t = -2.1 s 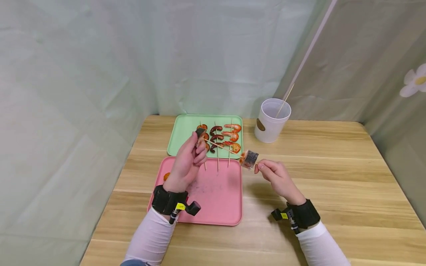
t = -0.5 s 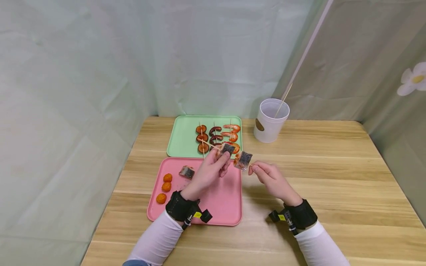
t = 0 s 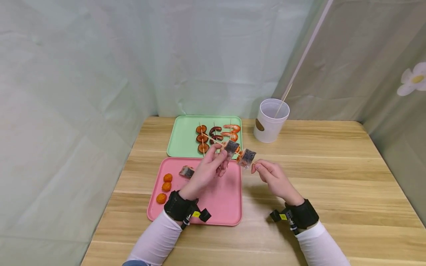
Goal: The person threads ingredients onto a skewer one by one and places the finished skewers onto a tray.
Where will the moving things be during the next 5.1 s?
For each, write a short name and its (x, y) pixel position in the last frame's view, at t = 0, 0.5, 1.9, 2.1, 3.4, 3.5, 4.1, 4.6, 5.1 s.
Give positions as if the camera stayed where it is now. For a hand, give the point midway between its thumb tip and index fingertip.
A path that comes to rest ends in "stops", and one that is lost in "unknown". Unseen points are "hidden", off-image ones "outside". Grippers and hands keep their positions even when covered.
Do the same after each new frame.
dark-skinned fish piece: (186, 172) (186, 172) (189, 173) (189, 172) (186, 171) (186, 171) (183, 162) (184, 148) (188, 138)
left hand: (218, 151) (214, 148) (184, 169) (185, 172) (182, 173) (182, 173) (179, 164) (182, 146) (179, 134)

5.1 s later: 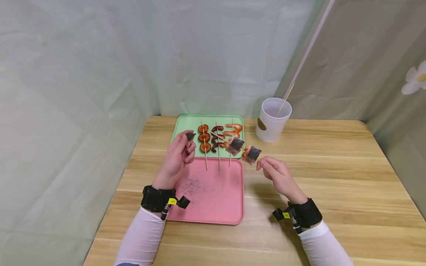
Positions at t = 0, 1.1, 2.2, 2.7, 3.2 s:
wooden skewer: (236, 147) (229, 156) (227, 156) (224, 151) hidden
dark-skinned fish piece: (252, 154) (245, 161) (244, 161) (240, 157) hidden
dark-skinned fish piece: (235, 146) (228, 155) (227, 154) (224, 149) hidden
dark-skinned fish piece: (190, 137) (200, 138) (211, 146) (208, 142) hidden
left hand: (181, 134) (192, 134) (202, 141) (190, 138) unknown
right hand: (253, 166) (248, 171) (247, 171) (241, 168) unknown

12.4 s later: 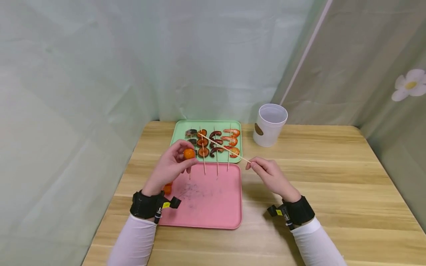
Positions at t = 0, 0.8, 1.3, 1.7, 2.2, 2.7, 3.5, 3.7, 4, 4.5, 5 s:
wooden skewer: (225, 149) (225, 153) (225, 153) (224, 154) (223, 154) (220, 154) (219, 145) stops
orange meatball: (189, 154) (193, 136) (191, 136) (189, 136) (192, 136) (198, 139) (232, 159) stops
left hand: (188, 155) (187, 131) (184, 133) (183, 132) (186, 133) (197, 138) (233, 160) (233, 160) (234, 159) (234, 158) (219, 161)
right hand: (242, 167) (244, 169) (245, 170) (245, 170) (243, 170) (235, 172) (230, 170) stops

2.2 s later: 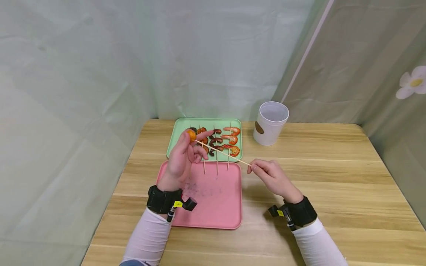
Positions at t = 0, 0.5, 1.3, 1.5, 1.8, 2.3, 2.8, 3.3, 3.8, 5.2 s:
wooden skewer: (223, 153) (220, 154) (219, 144) (218, 144) (218, 144) (218, 143) (219, 141) (222, 140) stops
orange meatball: (191, 135) (197, 138) (232, 158) (232, 158) (232, 158) (232, 157) (233, 157) (236, 155) stops
left hand: (185, 132) (196, 137) (233, 160) (233, 159) (234, 158) (234, 158) (219, 161) (178, 172) (163, 190) (167, 189)
right hand: (243, 170) (235, 172) (230, 170) (230, 169) (230, 169) (230, 169) (230, 169) (233, 168) stops

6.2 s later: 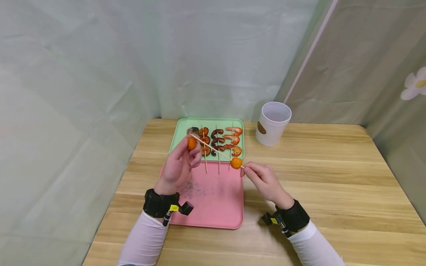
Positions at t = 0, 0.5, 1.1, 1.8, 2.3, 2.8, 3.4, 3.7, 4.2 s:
wooden skewer: (218, 151) (216, 155) (215, 156) (211, 156) (212, 158) (209, 160) (210, 162) (209, 163) (204, 155)
orange meatball: (236, 163) (235, 165) (234, 166) (229, 167) (230, 169) (225, 171) (228, 172) (225, 173) (221, 169)
orange meatball: (191, 143) (185, 139) (188, 142) (188, 142) (197, 147) (194, 147) (198, 152) (197, 152) (208, 157)
left hand: (185, 139) (177, 137) (187, 141) (188, 142) (197, 147) (191, 144) (191, 146) (191, 147) (207, 153)
right hand: (236, 172) (236, 174) (235, 175) (228, 177) (227, 178) (222, 180) (224, 181) (222, 183) (217, 179)

